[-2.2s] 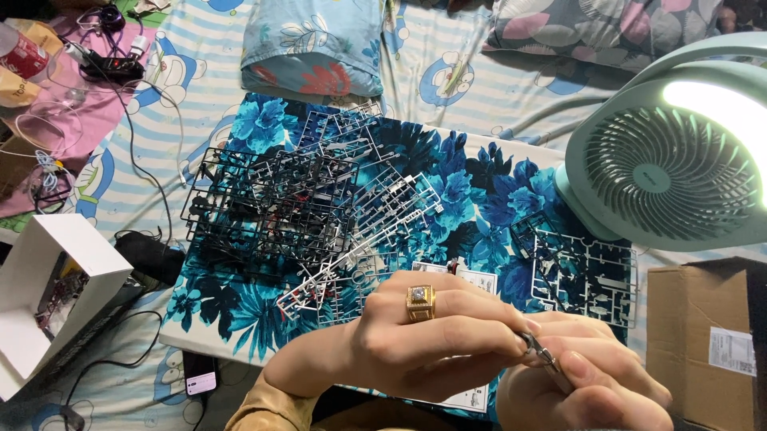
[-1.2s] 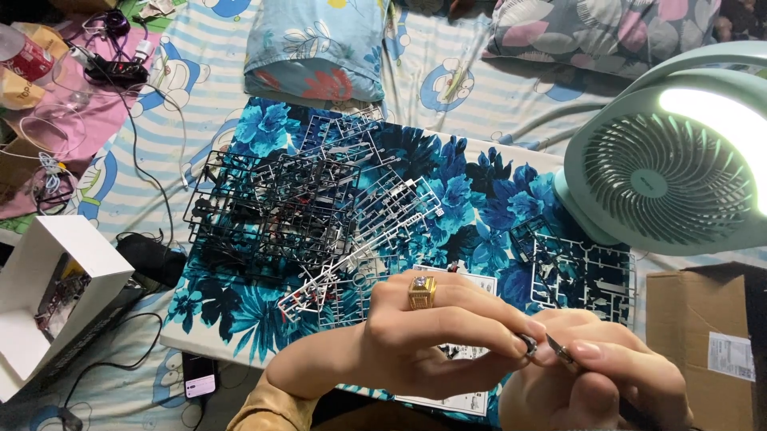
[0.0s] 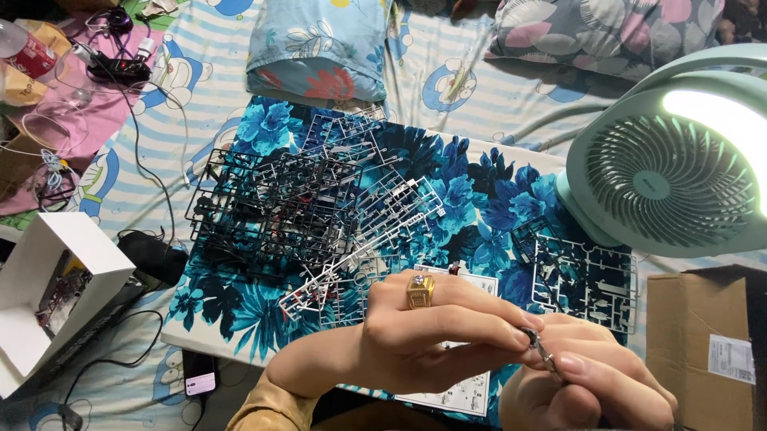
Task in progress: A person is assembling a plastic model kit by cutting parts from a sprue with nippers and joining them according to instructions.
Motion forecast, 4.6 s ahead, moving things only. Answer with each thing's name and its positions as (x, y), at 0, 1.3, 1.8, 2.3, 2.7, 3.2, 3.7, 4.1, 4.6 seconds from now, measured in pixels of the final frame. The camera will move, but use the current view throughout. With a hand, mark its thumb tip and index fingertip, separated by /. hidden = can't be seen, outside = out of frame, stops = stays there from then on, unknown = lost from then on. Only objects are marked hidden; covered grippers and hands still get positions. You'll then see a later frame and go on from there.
left hand: (522, 360)/(521, 340) (511, 359)/(517, 341) (511, 359)/(515, 339) (508, 360)/(518, 341) (506, 359)/(517, 344) (505, 363)/(517, 345) (502, 360)/(515, 345) (503, 359)/(516, 344) (510, 355)/(521, 341)
right hand: (593, 410)/(575, 367) (591, 385)/(572, 365) (585, 398)/(570, 360) (576, 385)/(557, 357) (573, 380)/(559, 361) (583, 398)/(567, 364) (577, 391)/(557, 363) (567, 383)/(553, 360) (615, 392)/(585, 363)

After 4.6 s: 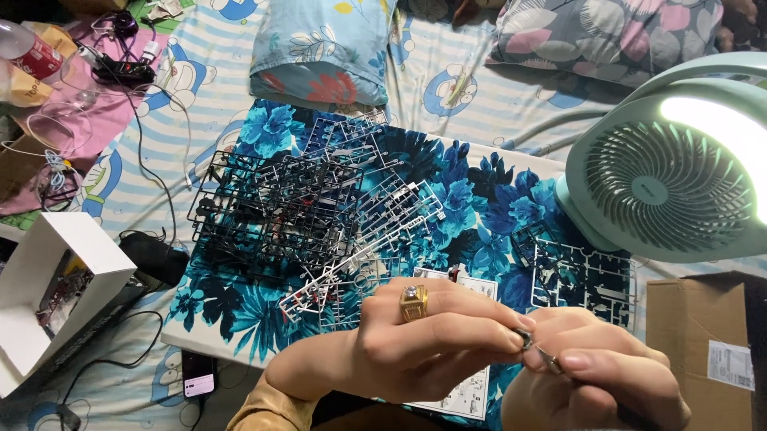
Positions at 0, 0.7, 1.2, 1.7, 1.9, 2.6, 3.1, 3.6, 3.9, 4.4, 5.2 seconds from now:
hobby knife with black handle: (562, 371) (570, 374) (562, 365) (563, 360) (564, 362) (544, 361) (541, 354) (559, 349) (566, 335) (563, 348) (558, 351)
left hand: (507, 354)/(517, 340) (514, 353)/(519, 330) (502, 330)/(512, 320) (499, 334)/(511, 326) (507, 347)/(510, 330) (504, 362)/(503, 335) (503, 371)/(500, 346) (504, 367)/(503, 337) (509, 363)/(508, 341) (500, 345)/(501, 332) (510, 359)/(519, 331)
right hand: (610, 392)/(581, 363) (590, 389)/(589, 367) (550, 363)/(573, 363) (553, 364)/(569, 352) (578, 371)/(580, 347) (540, 382)/(545, 358) (528, 361)/(535, 344) (562, 358)/(556, 339) (540, 340)/(542, 327) (555, 354)/(572, 349) (530, 344)/(537, 330)

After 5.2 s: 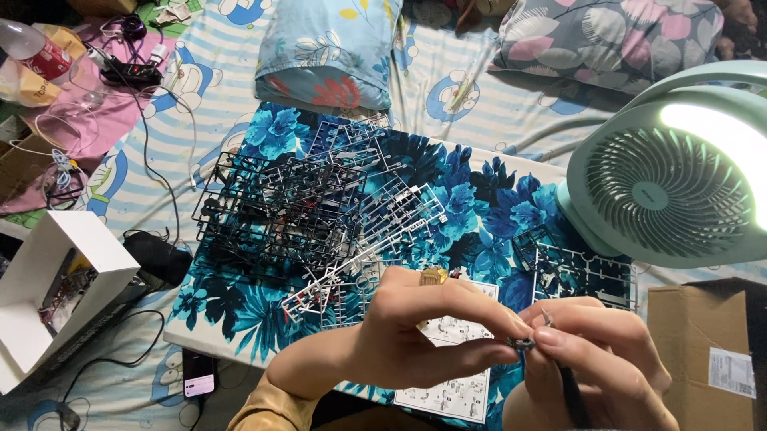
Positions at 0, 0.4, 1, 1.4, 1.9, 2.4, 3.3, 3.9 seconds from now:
hobby knife with black handle: (557, 351) (578, 366) (557, 374) (551, 380) stops
left hand: (511, 358)/(520, 330) (511, 354)/(509, 331) (513, 361)/(515, 338) (511, 362)/(510, 343) stops
right hand: (530, 343)/(537, 330) (571, 368)/(595, 359) (536, 387)/(545, 359) (572, 393)/(567, 365) (569, 401)/(561, 368) (558, 398)/(545, 366) stops

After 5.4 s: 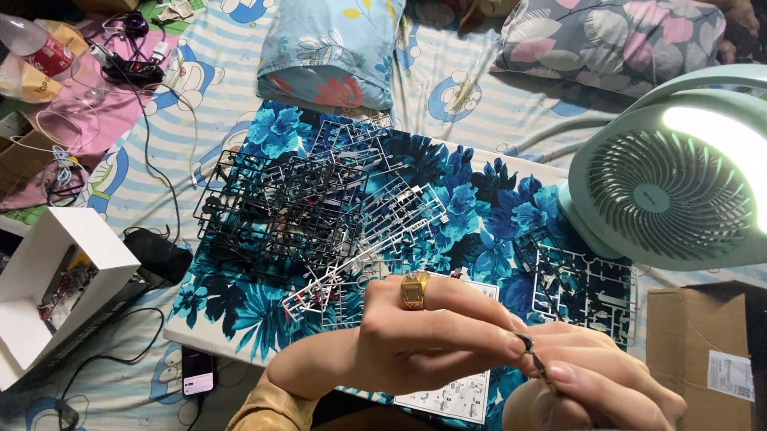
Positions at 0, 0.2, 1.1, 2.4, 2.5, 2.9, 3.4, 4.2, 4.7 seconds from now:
small dark gray plastic model part: (525, 342) (524, 342) (521, 342) (515, 344) (514, 348) (513, 336) (518, 328) (517, 332) (514, 338)
hobby knife with black handle: (548, 382) (547, 381) (543, 380) (573, 377) (568, 374) (569, 365) (572, 367) (558, 364) (557, 364)
left hand: (515, 362)/(516, 348) (513, 361)/(517, 348) (507, 359)/(513, 350) (518, 366)/(506, 330) (519, 369)/(513, 333) (516, 354)/(513, 321) (511, 345)/(514, 312) (516, 352)/(511, 322) (518, 362)/(508, 327)
right hand: (569, 407)/(552, 365) (566, 402)/(551, 362) (564, 396)/(545, 358) (618, 425)/(587, 360) (611, 420)/(583, 356) (594, 380)/(599, 350) (608, 389)/(598, 354) (589, 390)/(575, 356) (584, 378)/(573, 353)

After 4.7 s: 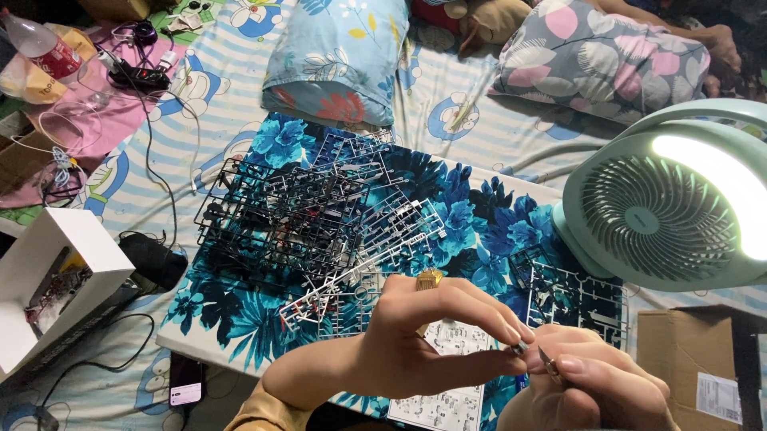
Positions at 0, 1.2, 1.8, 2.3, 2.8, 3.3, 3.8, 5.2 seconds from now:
hobby knife with black handle: (556, 376) (560, 378) (564, 379) (570, 382) (585, 385) (588, 375) (582, 375) (549, 377)
left hand: (521, 371)/(512, 337) (515, 379)/(516, 340) (515, 379)/(518, 333) (516, 390)/(508, 350) (518, 369)/(520, 338) (522, 362)/(519, 335) (520, 359)/(517, 344) (515, 351)/(515, 341)
right hand: (583, 389)/(572, 366) (588, 397)/(574, 368) (574, 382)/(573, 369) (602, 407)/(590, 371) (610, 407)/(605, 377) (611, 397)/(603, 364) (620, 388)/(612, 374) (556, 378)/(556, 366)

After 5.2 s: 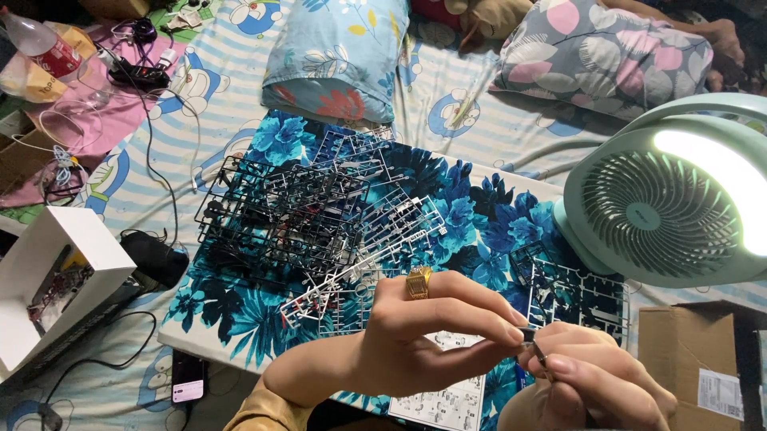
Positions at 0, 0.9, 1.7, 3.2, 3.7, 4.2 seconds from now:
small dark gray plastic model part: (527, 335) (525, 336) (524, 335) (532, 350) stops
hobby knife with black handle: (549, 374) (560, 358) (561, 364) (562, 372) (559, 372) (567, 376)
left hand: (515, 347)/(514, 337) (514, 348)/(513, 324) (515, 347)/(512, 323) (517, 350)/(528, 329) stops
right hand: (556, 374)/(556, 363) (581, 381)/(573, 360) (580, 373)/(561, 346) (581, 382)/(565, 357) (579, 388)/(559, 363) (577, 364)/(571, 364)

